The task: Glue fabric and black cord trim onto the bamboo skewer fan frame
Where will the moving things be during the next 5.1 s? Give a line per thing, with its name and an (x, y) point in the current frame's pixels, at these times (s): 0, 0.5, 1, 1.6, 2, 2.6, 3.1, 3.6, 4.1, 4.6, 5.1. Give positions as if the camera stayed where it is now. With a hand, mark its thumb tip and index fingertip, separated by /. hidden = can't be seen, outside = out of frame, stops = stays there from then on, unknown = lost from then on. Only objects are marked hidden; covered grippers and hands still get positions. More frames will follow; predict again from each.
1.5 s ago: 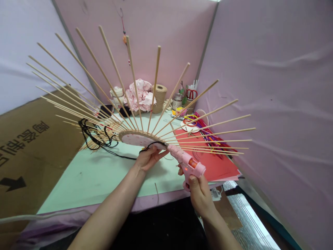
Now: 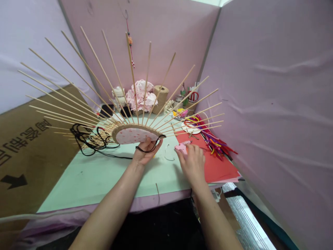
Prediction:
bamboo skewer fan frame with pink fabric base: (135, 130) (137, 133) (137, 134) (137, 130) (138, 127) (140, 129) (142, 130) stops
pink hot glue gun: (183, 148) (188, 159) stops
long black cord: (92, 139) (85, 144) (84, 144) (98, 138) (101, 137) (99, 138) (102, 139) (103, 139) (104, 138) stops
left hand: (151, 136)/(148, 132) (156, 139)/(154, 139) (158, 140)/(155, 135) (156, 139)/(154, 135) (152, 136)/(152, 133) (156, 139)/(157, 136) (158, 140)/(158, 137) stops
right hand: (178, 150)/(183, 146) (161, 141)/(162, 143) (162, 138)/(161, 136) (152, 125)/(150, 123) (188, 137)/(183, 130) (164, 148)/(166, 137) (166, 144)/(168, 135) (167, 147)/(169, 137) (170, 148)/(172, 138) (172, 146)/(175, 136) (165, 146)/(167, 136)

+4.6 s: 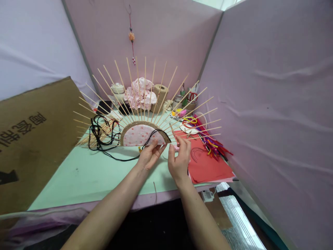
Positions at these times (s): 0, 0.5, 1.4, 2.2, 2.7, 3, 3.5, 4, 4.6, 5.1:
bamboo skewer fan frame with pink fabric base: (143, 128) (143, 128) (142, 128) (143, 128) (134, 124) (134, 121) (143, 123) (150, 127) (151, 116) (148, 112)
pink hot glue gun: (176, 148) (176, 148) (176, 148) (176, 148) (181, 146) (180, 147) (162, 147) (160, 146) stops
long black cord: (104, 134) (105, 133) (104, 134) (105, 133) (88, 130) (84, 128) (103, 127) (108, 126) (107, 123) (106, 124)
left hand: (157, 139)/(157, 137) (158, 140)/(159, 136) (157, 138)/(157, 136) (158, 140)/(159, 137) (150, 134)/(148, 134) (149, 131)/(147, 129) (157, 134)/(156, 132) (165, 140)/(163, 139) (127, 154)/(128, 149) (113, 130)/(104, 117)
right hand: (172, 145)/(175, 135) (164, 145)/(167, 135) (175, 151)/(174, 142) (167, 148)/(169, 136) (181, 148)/(183, 144) (180, 152)/(186, 151) (160, 147)/(164, 142) (166, 144)/(168, 136) (168, 128)/(170, 123) (165, 124)/(169, 119)

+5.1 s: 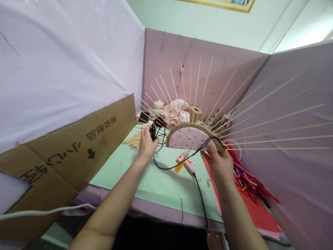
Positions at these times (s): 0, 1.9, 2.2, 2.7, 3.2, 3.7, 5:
bamboo skewer fan frame with pink fabric base: (193, 131) (216, 138) (206, 133) (190, 133) (199, 135) (199, 132) hidden
long black cord: (156, 132) (133, 127) (154, 150) (147, 153) (152, 154) (156, 154) hidden
left hand: (157, 138)/(153, 126) (136, 130)/(139, 123) (158, 157)/(159, 146) (191, 144)/(186, 143) (200, 153)/(193, 146) (206, 144)/(207, 145) (191, 145)/(190, 148)
right hand: (209, 144)/(210, 140) (234, 157)/(236, 152) (223, 151)/(223, 147) (205, 150)/(204, 147) (208, 151)/(205, 147) (207, 147)/(205, 143) unknown

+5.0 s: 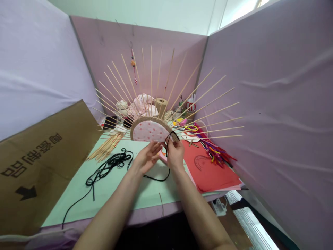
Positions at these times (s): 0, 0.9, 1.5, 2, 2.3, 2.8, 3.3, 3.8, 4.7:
bamboo skewer fan frame with pink fabric base: hidden (151, 134) (153, 135) (154, 135) (149, 133) (143, 132) stops
pink hot glue gun: (163, 158) (163, 158) (163, 158) (163, 158) (163, 158) (159, 152) (160, 154) (160, 154) (171, 148)
left hand: (155, 141)/(156, 143) (154, 139)/(154, 138) (156, 140)/(156, 139) (158, 141)/(157, 141) (153, 139)/(151, 140) (149, 137)/(146, 139) (146, 137)/(144, 137) stops

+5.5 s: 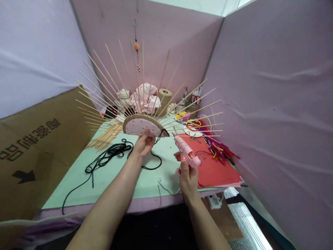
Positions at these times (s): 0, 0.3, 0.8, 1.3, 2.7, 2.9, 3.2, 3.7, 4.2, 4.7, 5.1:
bamboo skewer fan frame with pink fabric base: (144, 122) (146, 123) (142, 123) (144, 124) hidden (149, 126) (149, 125) (150, 126) (152, 126) stops
pink hot glue gun: (186, 153) (184, 150) (174, 159) (168, 142) (165, 145) stops
right hand: (182, 158)/(176, 155) (181, 156)/(175, 154) (171, 163)/(174, 161) (167, 146)/(171, 141) (140, 145)/(143, 145) (151, 155)/(151, 153) (168, 148)/(166, 143) (170, 144)/(169, 141) (171, 144)/(170, 140) (174, 151)/(177, 143) (171, 147)/(172, 137)

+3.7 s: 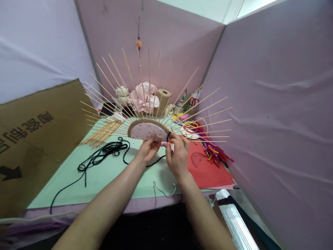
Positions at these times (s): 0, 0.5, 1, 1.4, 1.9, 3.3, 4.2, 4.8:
bamboo skewer fan frame with pink fabric base: (149, 126) (150, 126) (152, 127) (151, 127) (150, 126) (149, 125) (146, 124) (139, 120)
left hand: (155, 134)/(152, 134) (156, 134)/(154, 134) (157, 135)/(155, 134) (159, 136)/(156, 135) (158, 135)/(154, 135) (156, 133)/(151, 135) (154, 132)/(149, 133) (146, 128)/(142, 130)
right hand: (169, 144)/(168, 141) (169, 144)/(169, 140) (172, 151)/(176, 144) (169, 147)/(172, 138) (186, 142)/(187, 135) (178, 149)/(179, 141) (180, 151)/(179, 147) (164, 146)/(168, 142)

